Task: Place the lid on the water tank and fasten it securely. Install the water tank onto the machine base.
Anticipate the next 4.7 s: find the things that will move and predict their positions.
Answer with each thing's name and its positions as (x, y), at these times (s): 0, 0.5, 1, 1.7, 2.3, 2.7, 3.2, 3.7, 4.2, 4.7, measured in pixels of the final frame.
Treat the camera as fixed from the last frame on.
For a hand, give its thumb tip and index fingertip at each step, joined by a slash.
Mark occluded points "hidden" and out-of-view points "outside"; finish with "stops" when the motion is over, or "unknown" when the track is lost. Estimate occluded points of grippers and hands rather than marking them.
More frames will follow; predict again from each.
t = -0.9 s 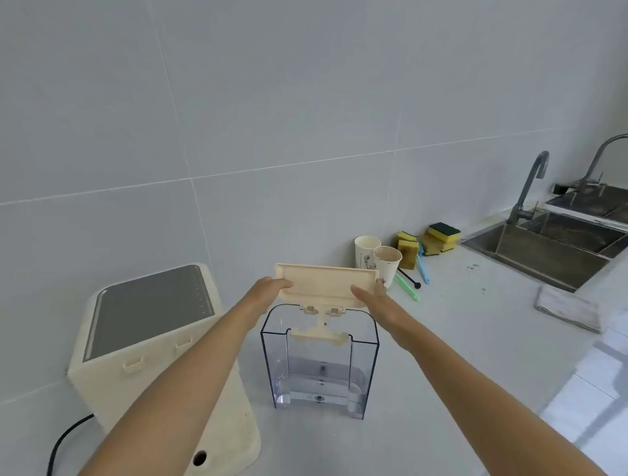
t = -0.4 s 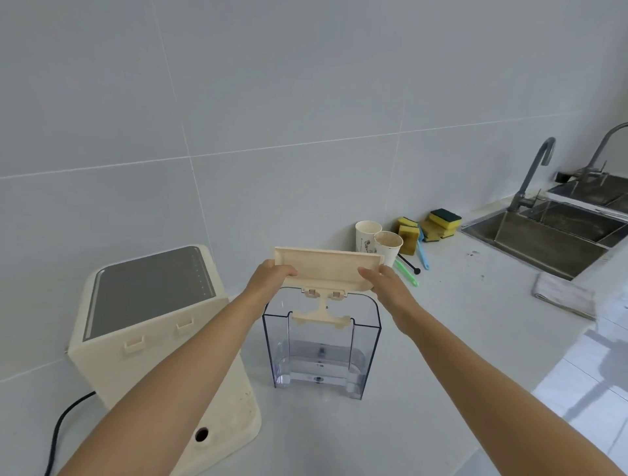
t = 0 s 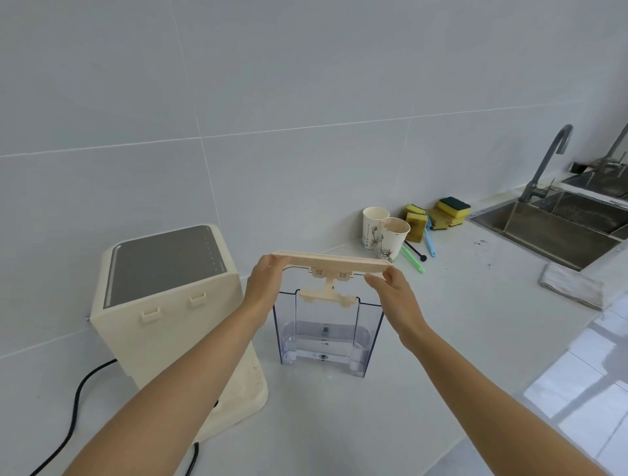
cream plastic tank lid: (332, 263) (333, 285) (330, 285) (341, 293) (347, 295) (352, 281) (345, 297) (322, 293) stops
clear plastic water tank: (327, 327) (327, 334) (328, 335) (340, 343) (345, 358) (348, 370) (332, 380) (328, 345) stops
left hand: (287, 254)/(287, 255) (276, 283)/(272, 275) (296, 297)/(281, 305) (336, 276)/(311, 282) (344, 268)/(331, 260) (386, 309)/(359, 286) (357, 331)/(344, 300) (303, 318)/(303, 291) (299, 326)/(259, 284) (303, 357)/(279, 325)
right hand: (368, 272)/(376, 261) (367, 311)/(375, 286) (369, 275)/(366, 282) (356, 306)/(372, 307) (372, 288)/(379, 306) (341, 260)/(337, 248) (323, 271)/(320, 265) (347, 270)/(349, 266) (353, 299)/(373, 268) (348, 354)/(353, 318)

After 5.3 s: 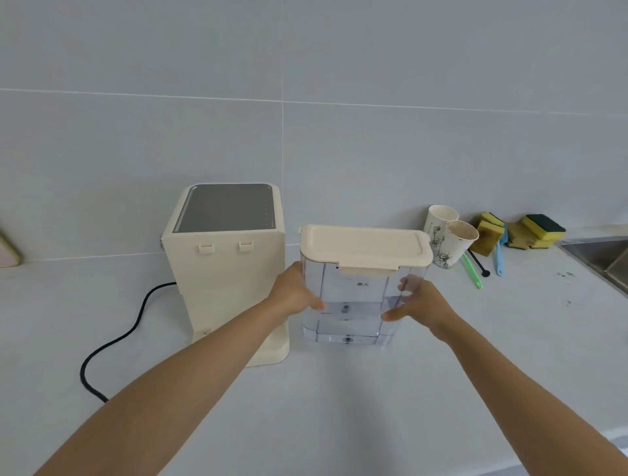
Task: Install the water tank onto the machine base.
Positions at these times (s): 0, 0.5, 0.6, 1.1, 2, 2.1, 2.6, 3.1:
cream plastic tank lid: (365, 246) (299, 185) (278, 185) (221, 200) (234, 236) (234, 238) (234, 247) (234, 248)
clear plastic water tank: (355, 301) (296, 261) (278, 262) (225, 273) (234, 300) (234, 301) (233, 307) (234, 309)
left hand: (325, 311)/(313, 276) (256, 274)/(244, 250) (237, 277)/(225, 246) (184, 285)/(174, 258) (198, 315)/(190, 274) (195, 314)/(188, 274) (195, 319)/(191, 282) (196, 321)/(192, 285)
right hand: (381, 321)/(395, 291) (331, 280)/(340, 250) (311, 283)/(310, 256) (254, 289)/(253, 253) (258, 312)/(269, 274) (256, 315)/(266, 274) (257, 318)/(265, 277) (255, 320)/(266, 283)

